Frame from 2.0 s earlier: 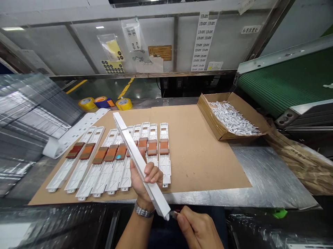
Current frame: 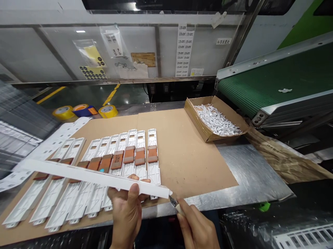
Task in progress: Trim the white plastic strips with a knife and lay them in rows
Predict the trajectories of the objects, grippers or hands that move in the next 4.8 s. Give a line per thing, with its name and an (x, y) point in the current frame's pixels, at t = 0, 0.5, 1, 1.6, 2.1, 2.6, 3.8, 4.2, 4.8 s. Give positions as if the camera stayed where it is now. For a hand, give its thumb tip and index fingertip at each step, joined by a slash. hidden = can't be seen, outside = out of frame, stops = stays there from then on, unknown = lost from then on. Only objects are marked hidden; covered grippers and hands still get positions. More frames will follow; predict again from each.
white plastic strip: (100, 178) (124, 177) (132, 206) (132, 168) (136, 169) (138, 169) (134, 166) (137, 166) (128, 173)
utility knife with a pale handle: (179, 208) (196, 196) (212, 199) (186, 224) (172, 219) (171, 219) (176, 223) (175, 217) (188, 214)
left hand: (138, 182)/(123, 181) (136, 185)/(137, 177) unknown
right hand: (181, 218)/(176, 199) (195, 202)/(193, 186) (196, 204)/(195, 200) (183, 229)/(176, 230) (171, 218)/(174, 233) (170, 217)/(174, 233) (178, 220)/(184, 241) (175, 216)/(182, 233) (189, 206)/(176, 206)

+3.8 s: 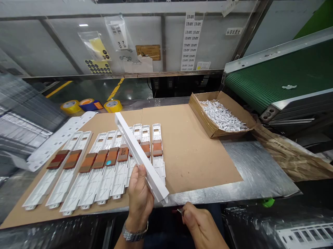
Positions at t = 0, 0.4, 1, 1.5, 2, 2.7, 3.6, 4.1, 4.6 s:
white plastic strip: (142, 158) (144, 159) (136, 164) (110, 163) (108, 165) (114, 169) (140, 173) (167, 166) (186, 162)
utility knife with a pale handle: (183, 212) (181, 207) (193, 205) (184, 198) (182, 197) (190, 190) (216, 194) (212, 174) (210, 161)
left hand: (144, 164)/(147, 164) (147, 165)/(149, 166) (147, 170)/(137, 159) (153, 177)/(128, 166) (157, 175)/(125, 165) (152, 177)/(125, 168) (169, 178)/(167, 166) unknown
right hand: (185, 210)/(189, 229) (181, 206)/(187, 222) (195, 198)/(182, 197) (183, 203)/(180, 199) (182, 201)/(179, 200) (190, 194)/(187, 193) (205, 188)/(199, 189) unknown

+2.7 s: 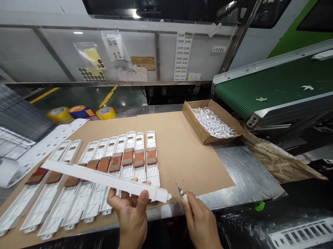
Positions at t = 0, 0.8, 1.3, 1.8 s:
white plastic strip: (107, 181) (133, 183) (161, 175) (180, 169)
utility knife with a pale handle: (185, 198) (209, 201) (206, 180) (204, 167)
left hand: (146, 186)/(118, 179) (163, 187)/(162, 174) unknown
right hand: (184, 203)/(182, 202) (199, 195)/(193, 197) unknown

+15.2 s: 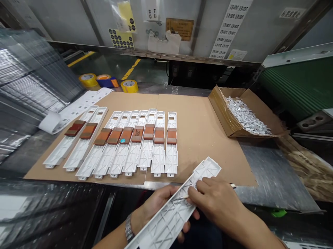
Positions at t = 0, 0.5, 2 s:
white plastic strip: (171, 213) (168, 212) (59, 171)
utility knife with a pale handle: (204, 192) (202, 190) (109, 161)
left hand: (180, 188)/(195, 210) (178, 188)/(193, 208) (54, 171)/(71, 165)
right hand: (190, 194)/(195, 197) (190, 190)/(191, 192) (104, 161)/(100, 149)

